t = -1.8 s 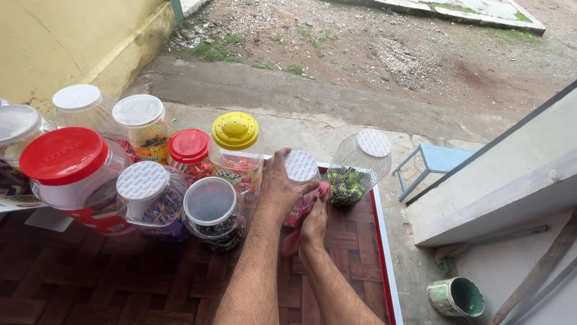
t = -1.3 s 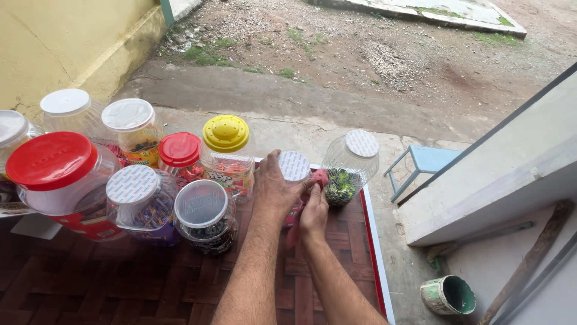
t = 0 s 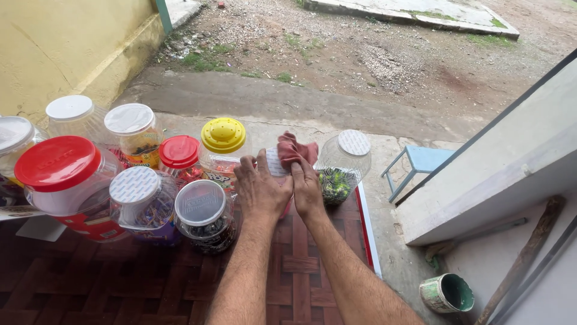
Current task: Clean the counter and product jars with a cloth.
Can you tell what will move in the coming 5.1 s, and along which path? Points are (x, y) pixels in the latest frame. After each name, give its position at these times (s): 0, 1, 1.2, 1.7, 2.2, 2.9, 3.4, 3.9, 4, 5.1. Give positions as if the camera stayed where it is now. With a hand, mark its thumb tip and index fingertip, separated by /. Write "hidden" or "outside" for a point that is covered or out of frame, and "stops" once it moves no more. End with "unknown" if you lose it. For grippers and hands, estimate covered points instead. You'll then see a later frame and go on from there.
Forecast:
red cloth: (296, 151) (303, 149) (302, 189) (309, 181) (328, 171) (337, 163) (338, 166) (341, 165) (340, 168) (241, 182)
pink-label Center Fruit jar: (279, 183) (278, 171) (279, 171) (284, 164) (308, 153) (305, 151) (312, 151) (317, 150) (315, 152) (315, 162)
clear jar of green candies: (342, 168) (342, 168) (342, 168) (342, 168) (342, 168) (355, 150) (357, 149) (362, 149) (361, 150) (357, 165)
left hand: (291, 177)/(260, 152) (294, 160)/(257, 150) (293, 161)/(258, 147) (301, 165)/(265, 140) (323, 156)/(293, 130) (319, 156)/(283, 137) (325, 155)/(290, 136) (331, 155)/(296, 135) (329, 157)/(294, 136) (244, 188)/(214, 171)
right hand: (296, 163)/(287, 160) (298, 162)/(292, 154) (298, 191)/(287, 194) (292, 189)/(310, 183) (307, 177)/(333, 167) (326, 166)/(354, 147) (333, 166)/(360, 132) (335, 167)/(366, 131) (336, 171)/(369, 131) (239, 177)/(243, 169)

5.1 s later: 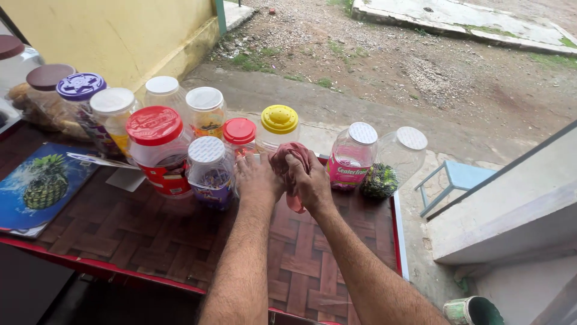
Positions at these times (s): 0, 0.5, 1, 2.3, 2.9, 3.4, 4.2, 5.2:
red cloth: (289, 162) (288, 175) (327, 161) (326, 176) (323, 177) (320, 179) (337, 181) (344, 213)
black-label jar with translucent lid: (255, 191) (263, 187) (311, 202) (320, 210) (321, 215) (320, 215) (322, 203) (325, 201)
left hand: (289, 171)/(265, 153) (275, 198)/(258, 150) (324, 194)/(302, 163) (335, 188)/(315, 165) (339, 202)/(324, 172) (332, 195)/(318, 176) (336, 207)/(318, 165) (333, 214)/(315, 165)
right hand: (290, 158)/(292, 153) (288, 170)/(293, 164) (324, 160)/(335, 149) (326, 191)/(331, 171) (333, 188)/(336, 168) (330, 188)/(330, 168) (336, 189)/(348, 171) (338, 224)/(330, 228)

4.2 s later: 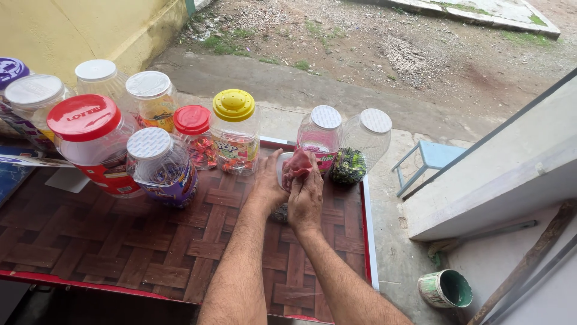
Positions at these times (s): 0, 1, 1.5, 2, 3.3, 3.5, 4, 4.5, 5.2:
red cloth: (298, 165) (311, 198) (318, 187) (320, 182) (321, 193) (346, 179) (384, 165) (364, 150) (269, 147)
black-label jar with translucent lid: (285, 190) (288, 187) (291, 181) (294, 179) (302, 196) (315, 192) (349, 186) (343, 196) (361, 187)
left hand: (301, 193)/(280, 149) (296, 200)/(278, 149) (303, 188)/(274, 148) (310, 185)/(283, 144) (313, 169)/(283, 164) (321, 168)/(296, 162) (354, 167)/(338, 155) (346, 163)/(341, 157) (260, 154)/(251, 146)
right hand: (297, 174)/(310, 154) (305, 209)/(297, 214) (320, 188)/(307, 190) (323, 181)/(312, 181) (327, 186)/(315, 198) (347, 178)/(332, 186) (372, 173)/(390, 162) (353, 163)/(361, 150) (270, 153)/(273, 137)

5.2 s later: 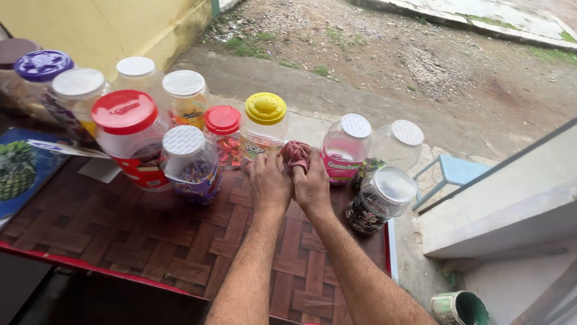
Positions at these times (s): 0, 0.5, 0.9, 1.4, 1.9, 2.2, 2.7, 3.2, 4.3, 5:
red cloth: (297, 155) (217, 139) (212, 136) (282, 137) (276, 161) (269, 154) (272, 164) (276, 147) (301, 164) (306, 175)
purple-label jar with white patterned lid: (191, 164) (186, 146) (193, 146) (264, 174) (279, 202) (275, 204) (273, 204) (277, 196) (279, 184) (285, 180)
left hand: (286, 161)/(277, 152) (211, 142)/(180, 123) (217, 145)/(179, 125) (281, 164)/(247, 132) (290, 165)/(273, 152) (287, 165)/(267, 147) (276, 170)/(264, 158) (297, 177)/(272, 157) (283, 165)/(269, 151) (289, 164)/(271, 151)
right hand: (297, 161)/(301, 146) (216, 145)/(223, 121) (208, 147)/(213, 125) (277, 142)/(289, 124) (273, 171)/(274, 158) (268, 169)/(272, 148) (270, 182)/(276, 159) (274, 156)/(278, 144) (308, 172)/(314, 162) (296, 188)/(308, 175)

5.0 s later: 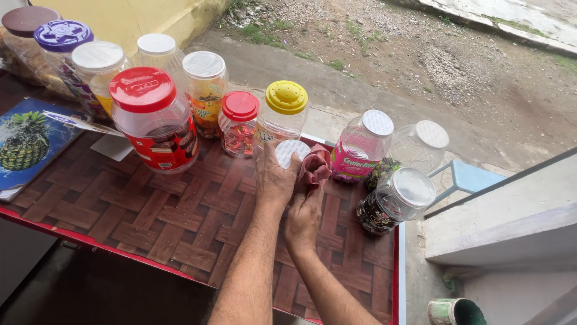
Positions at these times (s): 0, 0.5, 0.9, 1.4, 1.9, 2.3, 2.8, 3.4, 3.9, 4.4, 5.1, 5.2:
red cloth: (315, 168) (319, 152) (323, 145) (325, 173) (330, 159) (314, 194) (316, 193) (316, 151) (324, 133) (328, 130) (322, 134) (322, 135)
purple-label jar with white patterned lid: (292, 172) (293, 177) (299, 174) (306, 163) (307, 164) (305, 164) (307, 162) (295, 166) (310, 163) (314, 150) (313, 141) (312, 139)
left hand: (297, 156)/(279, 141) (305, 157)/(266, 151) (307, 156)/(278, 143) (316, 152)/(295, 133) (317, 151)/(291, 134) (314, 152)/(288, 133) (316, 151)/(289, 135) (301, 148)/(279, 143) (315, 143)/(295, 128) (317, 145)/(304, 124) (303, 154)/(299, 135) (303, 156)/(299, 136)
right hand: (304, 181)/(317, 168) (321, 166)/(334, 155) (329, 151)/(331, 145) (313, 182)/(319, 174) (326, 171)/(324, 168) (306, 211)/(306, 205) (315, 199)/(314, 199) (314, 167)/(330, 156) (324, 158)/(338, 133) (323, 153)/(334, 132) (317, 166)/(330, 140) (314, 168)/(329, 145)

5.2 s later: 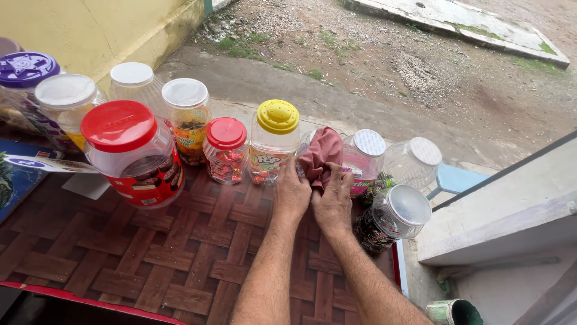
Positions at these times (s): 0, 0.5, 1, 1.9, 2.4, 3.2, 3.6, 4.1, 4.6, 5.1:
red cloth: (321, 153) (305, 168) (273, 177) (283, 159) (282, 99) (268, 114) (266, 139) (245, 160) (266, 143) (242, 161)
yellow-lid Pop jar: (274, 141) (274, 141) (274, 141) (274, 141) (272, 117) (259, 145) (255, 201) (244, 215) (250, 201) (244, 216)
left hand: (302, 175)/(296, 156) (284, 172)/(281, 170) (247, 180)/(244, 172) (275, 165)/(268, 161) (282, 134)/(262, 97) (278, 134)/(260, 98) (276, 169)/(253, 123) (269, 185)/(234, 136) (280, 215)/(238, 145) (261, 181)/(253, 154)
right hand: (315, 187)/(328, 163) (297, 169)/(296, 174) (279, 180)/(288, 176) (281, 167)/(287, 162) (281, 117)/(287, 89) (265, 135)/(274, 108) (264, 147)/(279, 134) (241, 171)/(257, 144) (257, 144)/(281, 141) (229, 171)/(247, 147)

